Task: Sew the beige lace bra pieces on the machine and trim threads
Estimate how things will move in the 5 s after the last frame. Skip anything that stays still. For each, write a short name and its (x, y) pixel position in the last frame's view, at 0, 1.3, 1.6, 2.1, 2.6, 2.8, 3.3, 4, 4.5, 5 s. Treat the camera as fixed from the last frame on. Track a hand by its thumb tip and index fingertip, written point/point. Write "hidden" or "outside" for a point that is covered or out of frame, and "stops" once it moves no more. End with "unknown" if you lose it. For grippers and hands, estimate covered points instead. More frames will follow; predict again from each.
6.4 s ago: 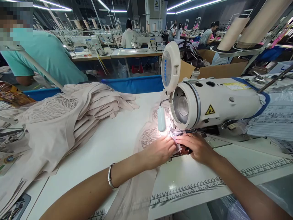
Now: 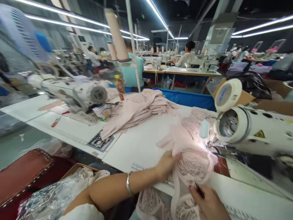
beige lace bra: (189, 180) (208, 182) (209, 181) (209, 182) (206, 183) (206, 182) (206, 182) (206, 182) (209, 185) (206, 175)
black thread snips: hidden (220, 161) (216, 161) (219, 160) (212, 163) (211, 165) (210, 164) (211, 165) (217, 164) (211, 161)
left hand: (185, 151)/(183, 157) (207, 166)/(206, 165) (208, 168)/(205, 158) (209, 170)/(204, 162) (210, 169)/(210, 158) (209, 169)/(209, 156) (209, 169)/(210, 156) (208, 168)/(209, 154) (206, 171)/(210, 165) (201, 159)/(201, 163)

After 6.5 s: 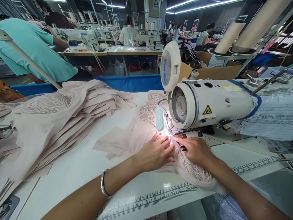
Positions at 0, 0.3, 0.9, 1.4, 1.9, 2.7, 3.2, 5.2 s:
beige lace bra: (151, 107) (151, 107) (151, 107) (151, 107) (151, 107) (151, 107) (139, 107) outside
beige lace bra: (175, 154) (175, 153) (174, 151) (174, 151) (175, 149) (175, 146) (175, 142) (175, 142)
black thread snips: (184, 149) (184, 147) (185, 147) hidden hidden hidden hidden (174, 205)
left hand: (175, 159)/(170, 150) (174, 157)/(169, 150) (174, 154)/(169, 146) (172, 150)/(168, 147) (174, 152)/(168, 148) (165, 136)/(164, 134) (131, 92)/(135, 95) unknown
right hand: (187, 147)/(172, 138) (186, 146)/(172, 139) (186, 144)/(173, 139) (184, 146)/(178, 137) (195, 147)/(178, 144) (188, 139)/(182, 133) (175, 169)/(172, 173) (163, 216)/(174, 219)

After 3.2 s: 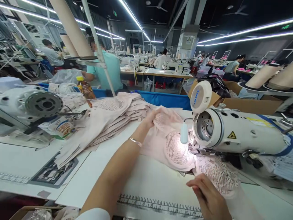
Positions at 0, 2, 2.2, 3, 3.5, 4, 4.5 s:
beige lace bra: (167, 120) (159, 212) (168, 211) outside outside outside hidden
black thread snips: hidden (188, 219) outside outside outside outside outside
right hand: (194, 184)/(189, 188) outside outside outside outside outside outside

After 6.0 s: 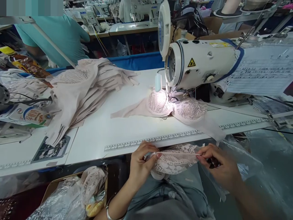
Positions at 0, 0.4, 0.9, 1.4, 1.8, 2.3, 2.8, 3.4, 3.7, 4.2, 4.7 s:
beige lace bra: (176, 161) (176, 160) (177, 178) (180, 166) (181, 166) (182, 164) (182, 162) (183, 168) stops
black thread snips: (213, 162) (213, 158) (195, 171) (205, 161) (205, 161) (208, 158) (208, 158) (212, 150) (210, 150) (206, 149) (202, 148)
left hand: (161, 153)/(160, 156) (160, 153)/(159, 156) (187, 177)/(182, 176) (180, 161)/(173, 167) (182, 163)/(175, 169) (180, 163)/(174, 168) (177, 164)/(172, 166) (192, 157)/(187, 165) (194, 156)/(189, 163) (193, 158)/(190, 165) (191, 154)/(189, 160)
right hand: (198, 155)/(204, 163) (200, 153)/(199, 158) (182, 170)/(187, 176) (190, 161)/(191, 160) (194, 158)/(189, 162) (194, 156)/(195, 161) (192, 154)/(198, 156) (201, 146)/(197, 157) (196, 149)/(184, 154) (189, 153)/(190, 159) (203, 145)/(193, 153)

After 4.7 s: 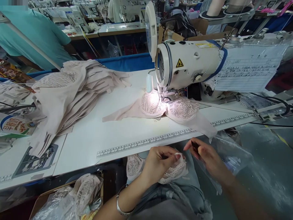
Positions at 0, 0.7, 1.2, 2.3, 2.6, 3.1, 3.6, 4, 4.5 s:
beige lace bra: (175, 169) (178, 166) (180, 167) (160, 161) (163, 159) (163, 175) (122, 199) (125, 171) (123, 170)
black thread snips: (195, 146) (191, 150) (246, 169) (214, 143) (210, 138) (184, 175) (168, 162) (149, 153) (142, 147)
left hand: (184, 154)/(183, 159) (186, 154)/(176, 153) (157, 164)/(156, 168) (142, 152)/(138, 151) (149, 157)/(144, 156) (163, 168)/(162, 168) (95, 192)/(89, 207) (90, 159)/(95, 157) (92, 156)/(93, 155)
right hand: (195, 144)/(186, 152) (181, 149)/(183, 156) (218, 158)/(212, 161) (196, 142)/(196, 145) (193, 139)/(195, 139) (173, 160)/(170, 168) (159, 163)/(163, 170) (147, 151)/(143, 151) (140, 145)/(141, 146)

